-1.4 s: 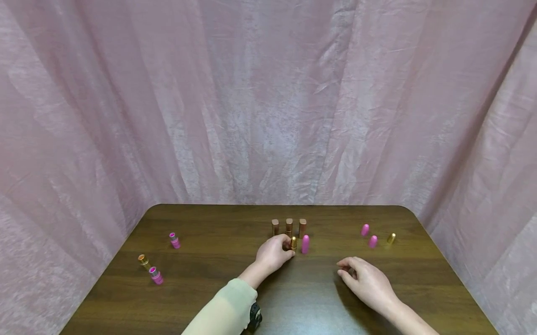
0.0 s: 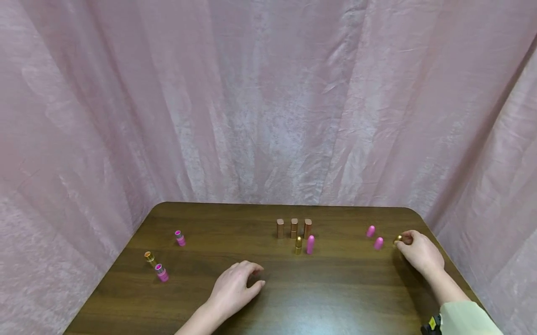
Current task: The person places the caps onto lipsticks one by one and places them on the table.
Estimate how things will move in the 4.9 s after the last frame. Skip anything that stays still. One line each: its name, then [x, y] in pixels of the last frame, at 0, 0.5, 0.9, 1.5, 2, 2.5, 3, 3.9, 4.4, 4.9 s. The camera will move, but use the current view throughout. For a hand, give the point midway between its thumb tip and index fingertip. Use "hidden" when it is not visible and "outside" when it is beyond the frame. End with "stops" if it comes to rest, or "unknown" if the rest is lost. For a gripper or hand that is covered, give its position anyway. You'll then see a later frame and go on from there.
gold lipstick cap: [399, 239] [398, 239] [398, 238] [391, 239] [356, 253] [334, 264] [334, 264] stops
left hand: [261, 275] [260, 278] [260, 280] [261, 280] [261, 279] [245, 265] [166, 235] [148, 260] stops
right hand: [397, 238] [395, 239] [395, 239] [385, 237] [351, 251] [330, 261] [329, 262] stops

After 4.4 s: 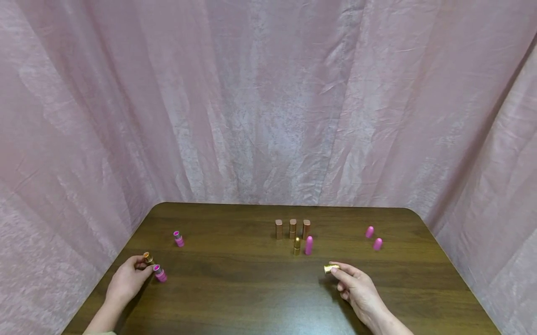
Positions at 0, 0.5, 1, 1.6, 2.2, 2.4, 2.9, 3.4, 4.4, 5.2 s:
gold lipstick cap: [331, 269] [331, 269] [331, 269] [331, 268] [332, 268] [333, 268] [332, 268] [326, 260] [310, 258] [301, 261]
gold lipstick base: [149, 259] [147, 258] [140, 252] [162, 233] [212, 239] [226, 248] [247, 265] [268, 258] [288, 258] [287, 261]
left hand: [149, 261] [149, 260] [142, 255] [165, 236] [209, 244] [223, 253] [243, 265] [263, 259] [282, 258] [286, 261]
right hand: [326, 266] [326, 266] [327, 267] [326, 266] [327, 266] [328, 266] [328, 267] [322, 257] [306, 256] [298, 260]

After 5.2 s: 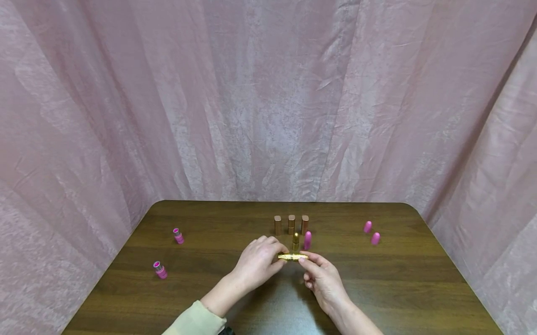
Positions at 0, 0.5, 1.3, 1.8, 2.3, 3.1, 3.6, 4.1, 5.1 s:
gold lipstick cap: [300, 257] [300, 257] [296, 258] [279, 245] [280, 237] stops
gold lipstick base: [285, 257] [287, 257] [285, 260] [275, 250] [279, 244] stops
left hand: [284, 257] [286, 257] [284, 260] [275, 250] [277, 244] [273, 246] [261, 266] [261, 286] [260, 286]
right hand: [297, 255] [296, 255] [292, 257] [307, 260] [324, 267] [332, 267] [369, 244] [372, 236] [370, 237]

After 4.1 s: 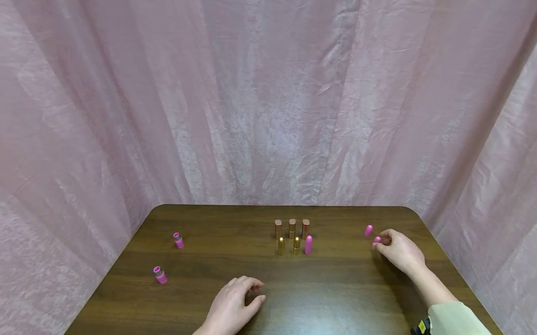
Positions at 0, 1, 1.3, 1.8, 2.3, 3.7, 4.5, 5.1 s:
pink lipstick cap: [377, 241] [377, 240] [371, 240] [356, 251] [345, 258] [345, 263] [339, 260] [336, 260]
pink lipstick base: [160, 274] [160, 274] [160, 274] [160, 274] hidden [161, 275] [219, 258] [250, 263]
left hand: [262, 290] [261, 291] [261, 290] [258, 289] [190, 250] [163, 276] [217, 263] [246, 266]
right hand: [373, 240] [371, 241] [364, 239] [352, 249] [342, 256] [340, 260] [335, 257] [332, 258]

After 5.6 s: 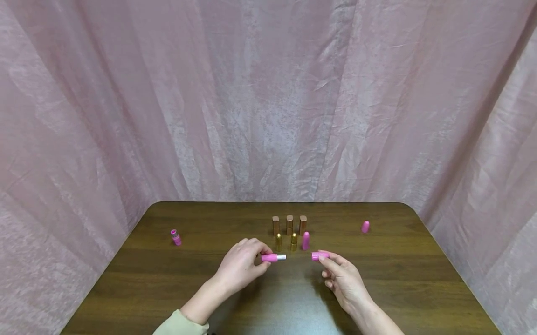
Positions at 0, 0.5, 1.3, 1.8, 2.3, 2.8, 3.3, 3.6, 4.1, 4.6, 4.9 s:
pink lipstick cap: [320, 256] [306, 258] [299, 260] [300, 259] [300, 260] [296, 258] [308, 256] stops
pink lipstick base: [272, 258] [280, 259] [284, 260] [286, 260] [286, 263] [289, 263] [304, 264] [309, 264] stops
left hand: [268, 259] [276, 261] [282, 261] [285, 261] [284, 264] [286, 266] [303, 265] [306, 264] [304, 265] [286, 280] [276, 290]
right hand: [316, 254] [301, 256] [294, 259] [295, 258] [294, 259] [299, 258] [333, 260] [340, 264] [342, 264] [367, 244] [371, 231]

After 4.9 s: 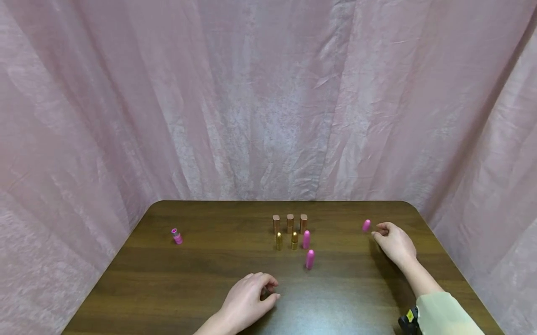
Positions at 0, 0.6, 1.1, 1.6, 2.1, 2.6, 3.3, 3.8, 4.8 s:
pink lipstick cap: [367, 225] [367, 223] [366, 223] [365, 224] [366, 223] [366, 223] [361, 231] [353, 242] [353, 251]
left hand: [276, 289] [272, 290] [271, 290] [269, 284] [267, 282] [267, 283] [260, 277] [233, 265] [169, 241]
right hand: [372, 229] [361, 224] [361, 224] [361, 225] [361, 226] [361, 226] [356, 232] [347, 243] [347, 253]

